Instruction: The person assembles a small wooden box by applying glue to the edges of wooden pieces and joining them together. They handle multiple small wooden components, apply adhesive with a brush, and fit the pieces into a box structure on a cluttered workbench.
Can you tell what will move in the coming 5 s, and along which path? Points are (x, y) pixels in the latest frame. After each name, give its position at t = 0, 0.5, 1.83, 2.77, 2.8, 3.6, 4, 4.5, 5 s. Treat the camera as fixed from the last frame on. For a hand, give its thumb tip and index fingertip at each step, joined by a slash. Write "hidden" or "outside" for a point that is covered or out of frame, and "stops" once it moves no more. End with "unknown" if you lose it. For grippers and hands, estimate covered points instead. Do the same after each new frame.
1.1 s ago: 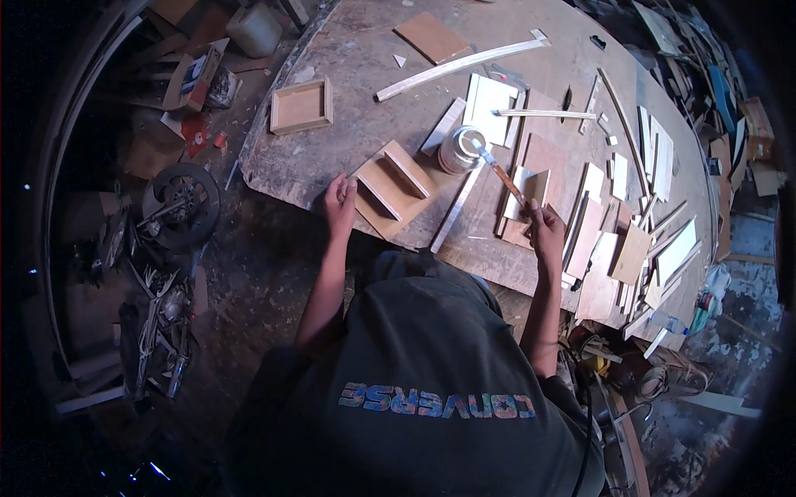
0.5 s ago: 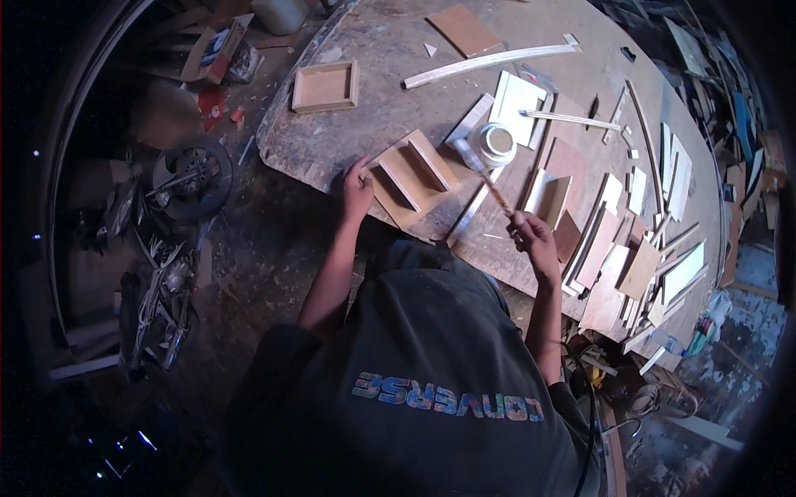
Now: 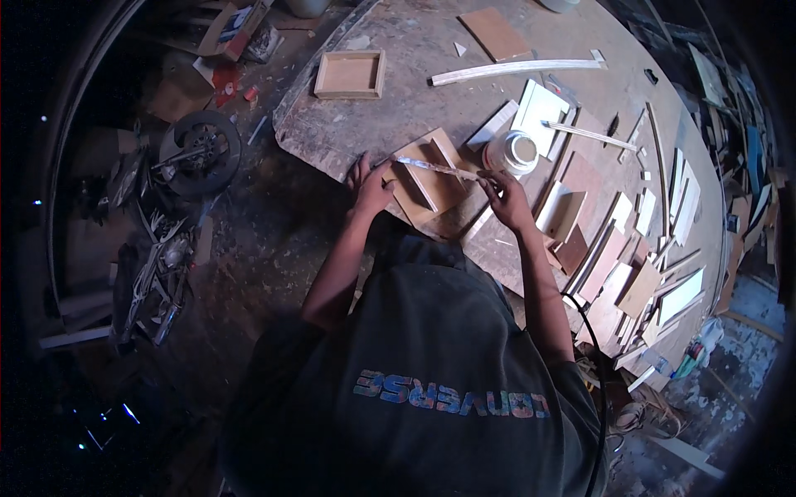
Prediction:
long wooden glue brush: (442, 169) (441, 169) (456, 188) (469, 207) (467, 205) (474, 221) (468, 214) (453, 228) (452, 231)
left hand: (394, 185)/(389, 159) (395, 185)/(388, 161) (392, 165)/(403, 150) stops
right hand: (482, 182)/(481, 177) (481, 184)/(482, 178) (492, 205)/(494, 196) (506, 225)/(507, 216) (505, 223)/(506, 215) (512, 237)/(513, 230) (505, 234)/(505, 226) (486, 249)/(485, 244) (484, 257)/(483, 248)

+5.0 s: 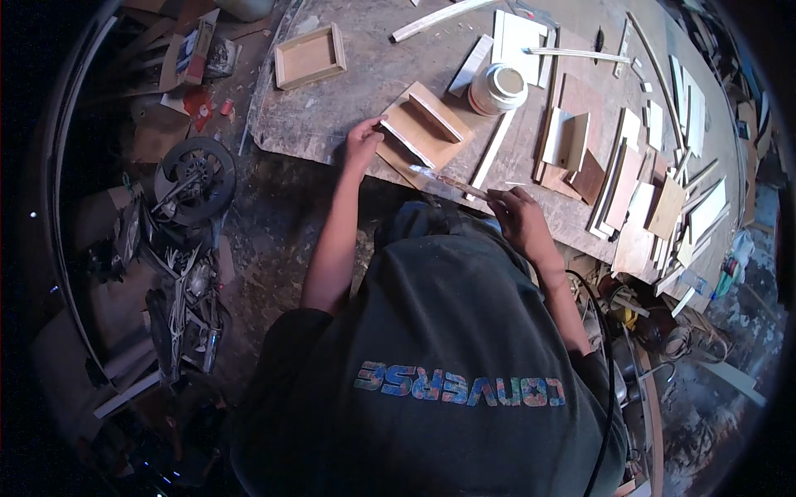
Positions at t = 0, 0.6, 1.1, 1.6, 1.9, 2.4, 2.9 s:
long wooden glue brush: (455, 184) (466, 175) (476, 178) (452, 187) (450, 187) (461, 183) (457, 183)
right hand: (496, 204)/(493, 195) (509, 201)/(507, 191) (514, 204)/(512, 198) (493, 225)/(486, 203) (492, 231)/(485, 206) (495, 219)/(487, 210) (493, 218)/(488, 203)

